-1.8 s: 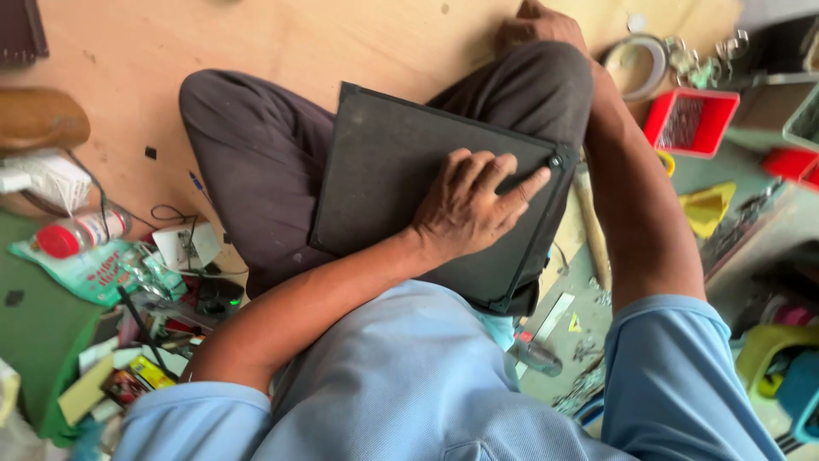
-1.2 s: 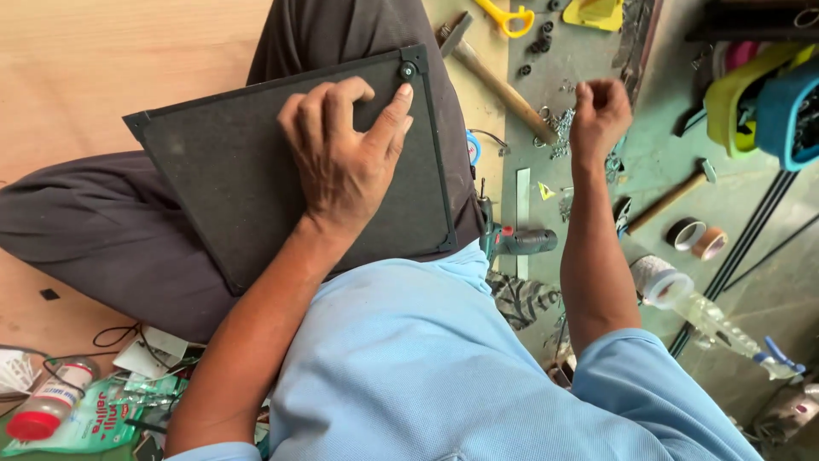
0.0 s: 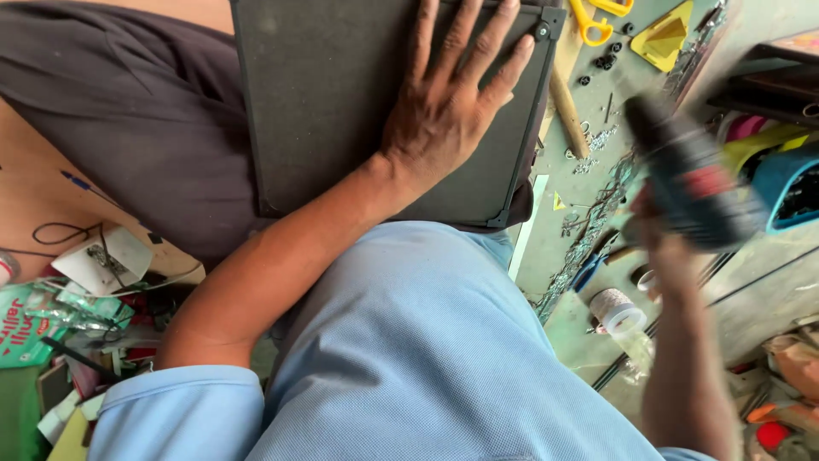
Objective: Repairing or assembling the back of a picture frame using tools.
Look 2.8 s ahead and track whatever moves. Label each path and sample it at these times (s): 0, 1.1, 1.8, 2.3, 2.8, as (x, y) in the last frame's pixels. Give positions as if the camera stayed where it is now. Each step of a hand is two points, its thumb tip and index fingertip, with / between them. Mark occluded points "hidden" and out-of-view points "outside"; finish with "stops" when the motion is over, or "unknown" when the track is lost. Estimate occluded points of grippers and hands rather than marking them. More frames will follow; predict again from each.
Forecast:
black picture frame: (390, 96) (394, 104) (389, 100) (389, 99) (427, 119)
cordless drill: (694, 177) (726, 63) (718, 55) (713, 51) (549, 227)
left hand: (503, 86)/(523, 45) (494, 90)/(531, 36) (493, 88)/(516, 35) (490, 85)/(519, 35) (427, 82)/outside
right hand: (637, 206)/(646, 195) (701, 116)/(706, 94) unknown

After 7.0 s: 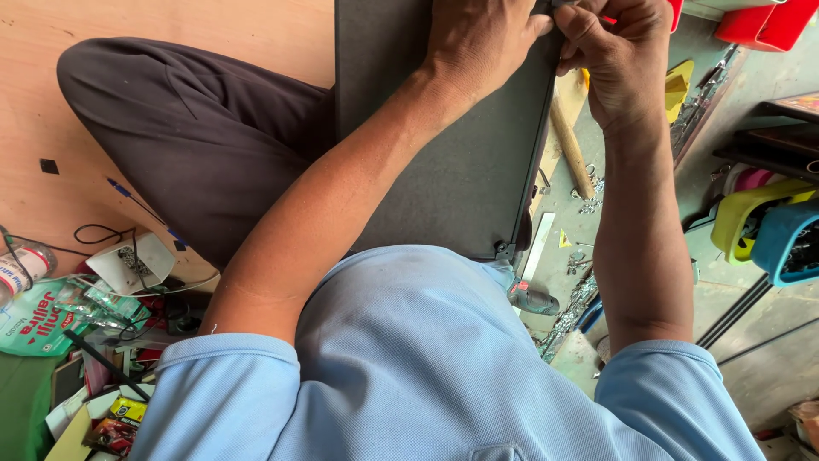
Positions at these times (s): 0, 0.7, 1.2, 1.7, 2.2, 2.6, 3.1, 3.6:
large wooden-handled hammer: (568, 143) (568, 143) (568, 143) (558, 118) (688, 66) (629, 53) (729, 66) (578, 145)
right hand: (563, 12)/(569, 29) (562, 11)/(568, 19) (571, 9)/(574, 30) (559, 143)/(573, 115) (651, 120)/(665, 85) (661, 128)/(659, 86) (626, 132)/(631, 102) (573, 216)/(581, 192)

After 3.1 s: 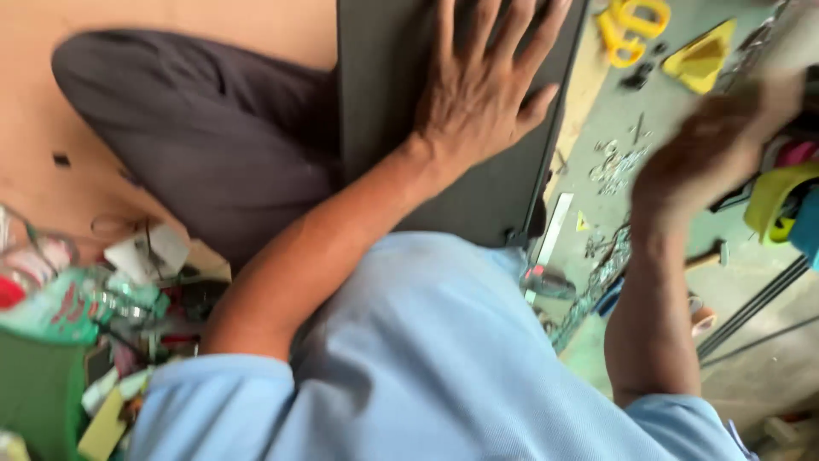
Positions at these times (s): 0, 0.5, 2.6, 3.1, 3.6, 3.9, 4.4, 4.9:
black picture frame: (450, 113) (461, 118) (456, 109) (456, 109) (462, 111) (505, 123) (488, 87) (525, 152)
cordless drill: (548, 283) (548, 283) hidden hidden (797, 75) (631, 224) (561, 299) (561, 299)
large wooden-handled hammer: (783, 51) (617, 146) stops
blue tape measure: hidden hidden hidden hidden hidden hidden (550, 167) (605, 171)
left hand: (557, 90)/outside (566, 92)/(573, 12) (560, 82)/outside (560, 83)/outside (574, 88)/outside (466, 131)/(440, 48) (440, 12)/(417, 9) (550, 71)/(585, 9)
right hand: (656, 125)/(664, 93) (591, 207)/(601, 182) unknown

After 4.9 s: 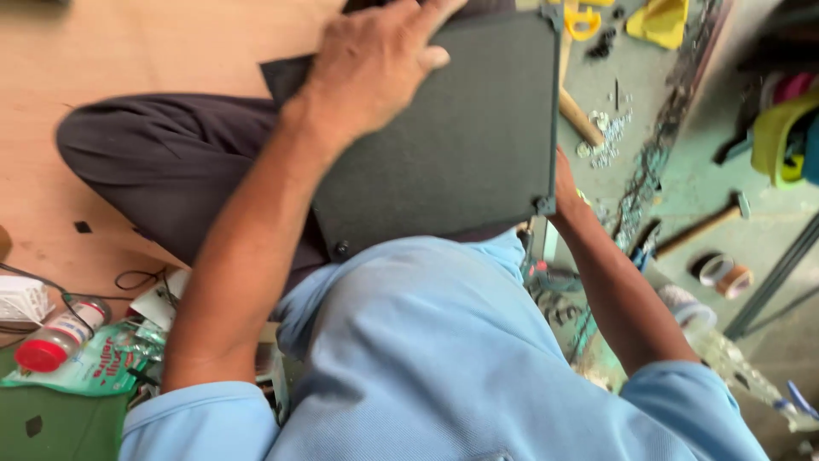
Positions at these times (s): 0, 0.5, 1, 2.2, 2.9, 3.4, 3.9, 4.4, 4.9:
black picture frame: (433, 138) (399, 125) (399, 125) (398, 121) (404, 126) (408, 126) (401, 122) (395, 127) (399, 130)
blue tape measure: (556, 139) (634, 121) (604, 82) (588, 21) (584, 22) (584, 22) (585, 22) (563, 56) (572, 55)
left hand: (443, 58)/outside (491, 117)/(484, 62) (357, 102)/(360, 105) (327, 52)/outside (363, 50)/(335, 32) (361, 53)/(339, 36) (352, 53)/(331, 33) (357, 54)/(315, 35) (367, 50)/(315, 38)
right hand: (513, 166)/(508, 144) (642, 125)/(610, 77) (571, 100)/(595, 37) outside outside outside outside (627, 82)/(628, 78) (662, 22)/(661, 32)

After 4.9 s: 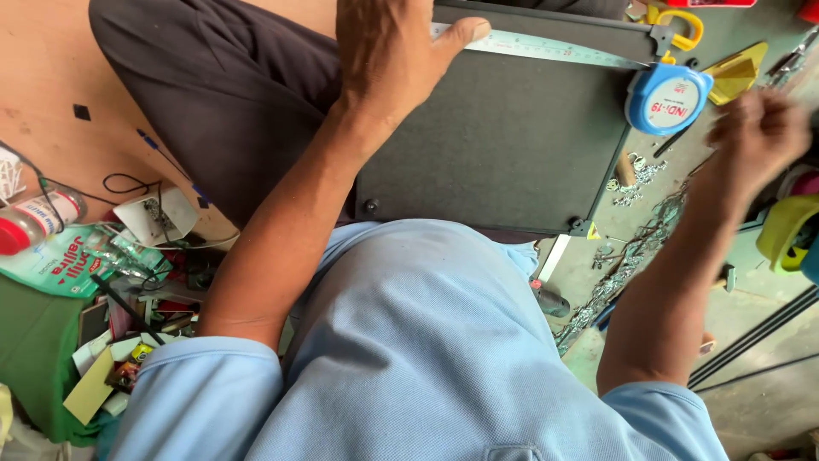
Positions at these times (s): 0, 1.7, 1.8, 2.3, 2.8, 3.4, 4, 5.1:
blue tape measure: (668, 100) hidden hidden (670, 90) (668, 87) (664, 82) (642, 49) hidden
right hand: (747, 95)/(741, 103) (532, 14)/(534, 20) (530, 13)/(532, 19) (529, 13)/(530, 21) (536, 16)/(532, 23) (531, 22)/(531, 23) (581, 31)/(584, 35) (620, 161)/(619, 164)

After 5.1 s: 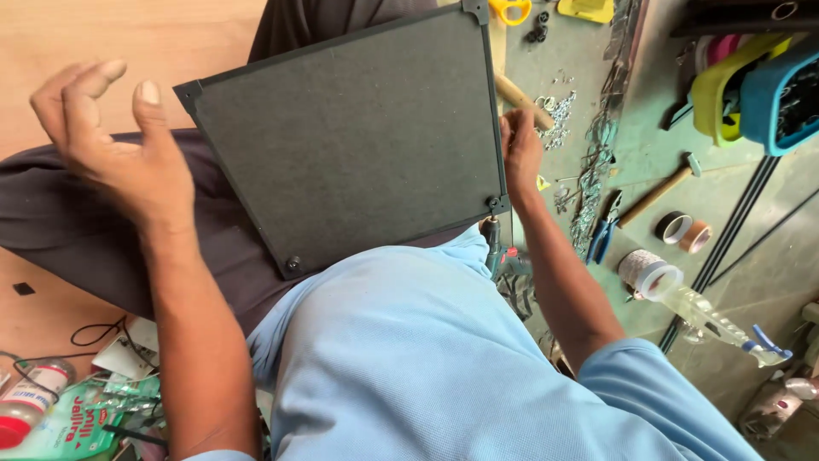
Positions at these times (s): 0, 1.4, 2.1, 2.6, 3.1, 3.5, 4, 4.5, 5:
black picture frame: (358, 138) (346, 142) (348, 145) (348, 145) (351, 152) (364, 155) stops
thin metal marking rod: hidden hidden hidden hidden hidden hidden hidden (419, 27) (402, 35)
metal ring hanger: hidden (534, 100) (371, 155) (359, 156) (401, 130) (380, 71) (346, 57) stops
left hand: (156, 100)/(127, 81) (181, 134)/(165, 117) (365, 172)/(360, 143) (332, 185)/(331, 172) (331, 87)/(302, 54) (360, 84)/(334, 49) (359, 72)/(333, 51) (353, 63)/(323, 51) (357, 66)/(341, 50)
right hand: (509, 114)/(511, 118) (536, 106)/(539, 94) (391, 149)/(389, 148) (367, 162)/(364, 175) (408, 131)/(404, 124) (399, 63)/(394, 58) (354, 53)/(353, 52) (416, 21)/outside (382, 48)/(395, 6)

